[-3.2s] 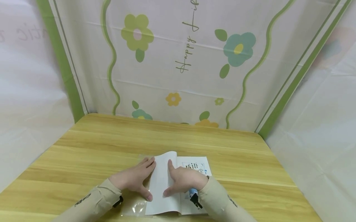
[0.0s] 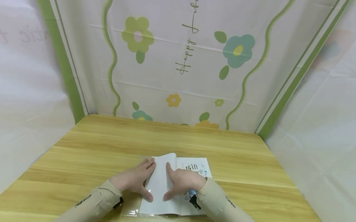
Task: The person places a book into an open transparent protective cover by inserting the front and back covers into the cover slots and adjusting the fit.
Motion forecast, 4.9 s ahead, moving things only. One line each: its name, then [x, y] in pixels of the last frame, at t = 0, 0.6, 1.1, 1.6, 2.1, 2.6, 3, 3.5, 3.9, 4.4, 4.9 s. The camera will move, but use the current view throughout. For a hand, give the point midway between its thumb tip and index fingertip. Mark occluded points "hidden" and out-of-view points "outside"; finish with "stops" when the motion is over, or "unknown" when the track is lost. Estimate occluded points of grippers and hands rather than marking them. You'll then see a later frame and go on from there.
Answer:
right hand: [165, 182] [164, 181] [165, 182] [165, 182] [165, 181] [169, 173] stops

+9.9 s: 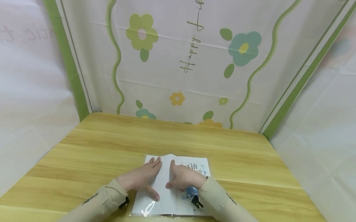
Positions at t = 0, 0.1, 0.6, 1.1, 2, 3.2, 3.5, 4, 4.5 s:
right hand: [169, 175] [168, 175] [168, 175] [167, 175] [201, 162] [201, 168] [200, 167] [201, 164] [200, 163]

